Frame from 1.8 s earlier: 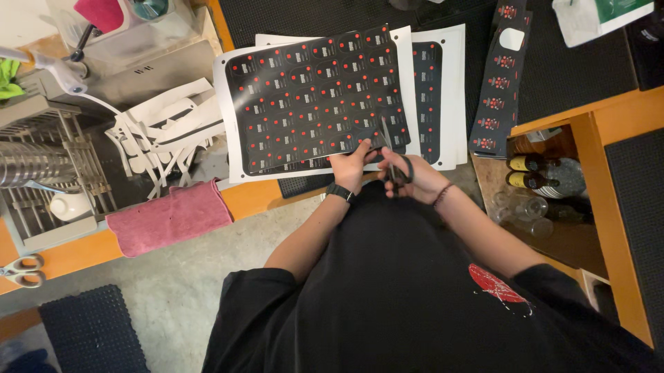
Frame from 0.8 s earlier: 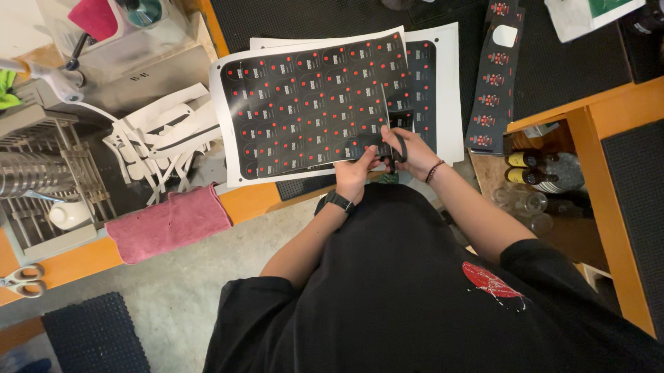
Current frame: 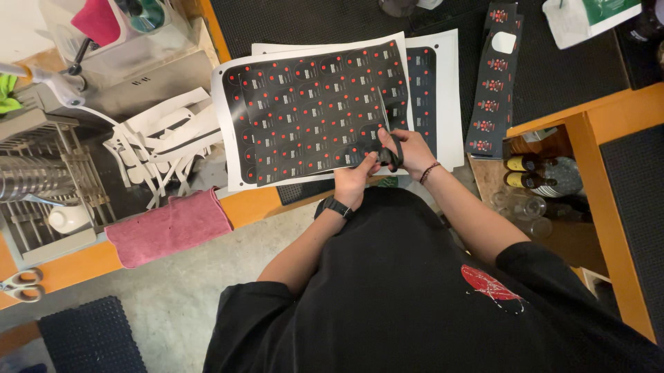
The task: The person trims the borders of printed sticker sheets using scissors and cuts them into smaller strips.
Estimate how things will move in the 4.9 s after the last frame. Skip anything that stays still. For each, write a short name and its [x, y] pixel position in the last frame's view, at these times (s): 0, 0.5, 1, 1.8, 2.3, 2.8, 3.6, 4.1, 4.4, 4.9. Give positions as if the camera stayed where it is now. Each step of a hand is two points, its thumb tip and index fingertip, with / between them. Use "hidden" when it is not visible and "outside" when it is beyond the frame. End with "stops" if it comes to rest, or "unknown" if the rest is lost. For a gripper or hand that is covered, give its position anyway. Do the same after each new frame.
black-handled scissors: [389, 131] [394, 117] [396, 105] [403, 93] [406, 84] [389, 92] [383, 158] [364, 147] [365, 148] [368, 139]
borderless black sticker sheet: [322, 112] [322, 115] [327, 119] [332, 123] [334, 123] [323, 118] [242, 72] [255, 83] [260, 85] [285, 90]
left hand: [373, 155]/[369, 150] [377, 160]/[375, 158] [380, 165]/[378, 161] [382, 169]/[378, 161] [382, 172]/[377, 164] [333, 150]/[337, 147] [310, 110]/[294, 100] [324, 119]/[314, 111] [326, 121]/[315, 112] [337, 129]/[327, 120]
right hand: [381, 129]/[381, 147] [385, 119]/[381, 133] [391, 106]/[385, 122] [394, 89]/[388, 104] [395, 82]/[391, 95] [376, 112]/[377, 101] [377, 182]/[374, 175] [355, 173]/[355, 162] [356, 171]/[356, 163] [358, 158]/[356, 157]

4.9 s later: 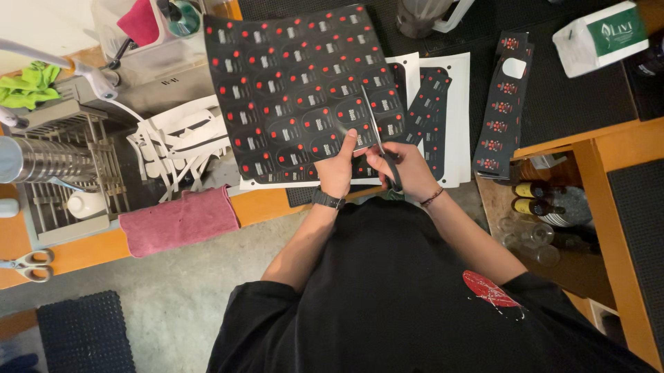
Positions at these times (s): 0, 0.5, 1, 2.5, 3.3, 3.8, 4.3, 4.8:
black-handled scissors: [380, 143] [383, 133] [390, 124] [410, 90] [395, 110] [405, 125] [385, 162] [375, 151]
borderless black sticker sheet: [305, 93] [315, 99] [325, 100] [342, 113] [337, 120] [352, 115] [280, 66] [300, 60]
left hand: [350, 132]/[342, 123] [362, 143]/[357, 140] [370, 151]/[364, 144] [382, 170]/[373, 158] [356, 159]/[352, 152] [352, 158]/[346, 151] [318, 128]/[315, 122] [330, 127]/[332, 122]
right hand: [369, 160]/[367, 159] [376, 144]/[373, 153] [383, 132]/[375, 140] [411, 97]/[390, 106] [381, 129]/[382, 120] [391, 135]/[394, 136] [380, 182]/[377, 172] [367, 175]/[364, 159]

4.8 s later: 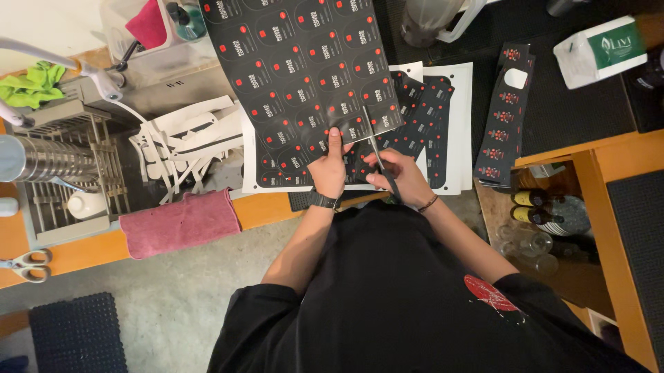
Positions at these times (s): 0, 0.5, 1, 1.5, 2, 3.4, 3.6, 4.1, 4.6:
black-handled scissors: [378, 155] [378, 154] [380, 149] [385, 139] [391, 124] [416, 89] [416, 94] [412, 109] [367, 169]
borderless black sticker sheet: [306, 64] [306, 68] [319, 74] [332, 80] [341, 83] [364, 114] [362, 113] [360, 94] [291, 65]
left hand: [334, 131]/[336, 126] [336, 133]/[338, 129] [344, 138]/[343, 132] [352, 144]/[351, 138] [358, 151]/[355, 144] [374, 175]/[370, 168] [374, 175]/[369, 166] [346, 150]/[337, 137] [316, 127]/[309, 121]
right hand: [369, 179]/[366, 163] [368, 177]/[372, 171] [368, 167]/[372, 162] [375, 151]/[373, 148] [381, 138]/[377, 132] [405, 97]/[397, 102] [402, 101]/[397, 104] [394, 122]/[395, 108] [362, 193]/[362, 181]

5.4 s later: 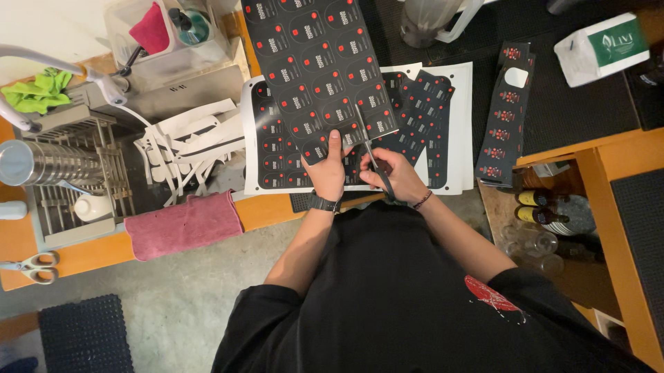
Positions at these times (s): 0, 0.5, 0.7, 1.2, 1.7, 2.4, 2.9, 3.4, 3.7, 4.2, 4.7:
black-handled scissors: [370, 152] [373, 146] [375, 146] [384, 139] [384, 137] [387, 132] [392, 121] [396, 106] [390, 118] [386, 146] [364, 167]
borderless black sticker sheet: [320, 70] [329, 70] [335, 72] [339, 82] [343, 87] [348, 104] [359, 123] [367, 138] [343, 114] [299, 77] [284, 64]
left hand: [335, 132]/[332, 128] [343, 136]/[339, 134] [345, 137]/[341, 139] [313, 146]/[287, 110] [334, 119]/[312, 75] [348, 135]/[331, 88] [358, 147]/[345, 101] [365, 157]/[358, 110] [346, 131]/[334, 123] [313, 113]/[283, 88] [302, 104]/[268, 83]
right hand: [361, 176]/[362, 167] [365, 167]/[365, 163] [366, 166]/[365, 162] [375, 158]/[373, 149] [379, 158]/[374, 149] [378, 150]/[375, 141] [383, 141]/[379, 133] [389, 122]/[384, 120] [378, 137]/[379, 127] [380, 163]/[379, 163] [364, 194]/[366, 183]

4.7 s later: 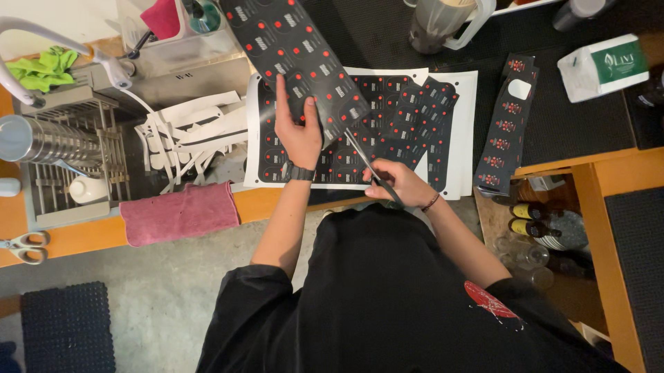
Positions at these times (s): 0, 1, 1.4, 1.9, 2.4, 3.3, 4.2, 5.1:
black-handled scissors: [368, 166] [373, 159] [372, 151] [373, 156] [376, 150] [375, 144] [382, 134] [421, 129]
borderless black sticker sheet: [296, 57] [324, 71] [342, 73] [336, 88] [345, 96] [362, 125] [370, 144] [393, 146]
left hand: [311, 99]/[279, 75] [332, 109]/[307, 82] [345, 115]/[325, 82] [337, 105]/[312, 66] [351, 118]/[332, 78] [355, 125]/[345, 94] [374, 138]/[367, 108] [373, 148]/[354, 127]
right hand: [367, 193]/[369, 182] [365, 180]/[368, 174] [365, 175]/[365, 167] [368, 182]/[367, 173] [370, 176]/[367, 165] [371, 169]/[366, 155] [375, 154]/[371, 144] [400, 150]/[409, 144]

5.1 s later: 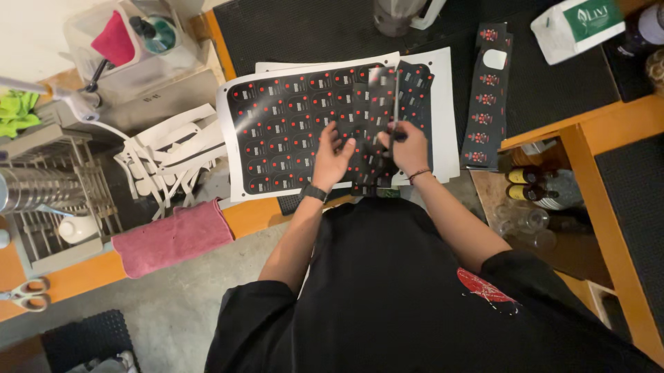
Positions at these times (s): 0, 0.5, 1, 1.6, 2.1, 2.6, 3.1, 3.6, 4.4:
black-handled scissors: [396, 114] [428, 116] [432, 117] [513, 101] [414, 135] [426, 125] [395, 121] [392, 130] [393, 130]
bunch of black sticker strips: [398, 106] [410, 115] [420, 127] [488, 91] [492, 108] stops
white-bordered sticker sheet: [313, 130] [313, 130] [313, 130] [310, 128] [308, 133] [323, 125] [298, 127] [294, 126] [293, 124]
left hand: [351, 140]/[329, 121] [401, 143]/[388, 115] [399, 151]/[397, 129] [255, 164]/[227, 156] [242, 175]/[221, 168] [215, 177]/[229, 167] [343, 166]/[347, 161] [354, 163]/[350, 156] [355, 162]/[352, 156]
right hand: [378, 138]/[387, 131] [409, 124]/[417, 123] [417, 132]/[422, 128] [487, 109]/[499, 108] [398, 142]/[404, 140] [410, 140]/[412, 134] [382, 134]/[381, 125] [380, 143]/[380, 138] [380, 143]/[381, 137]

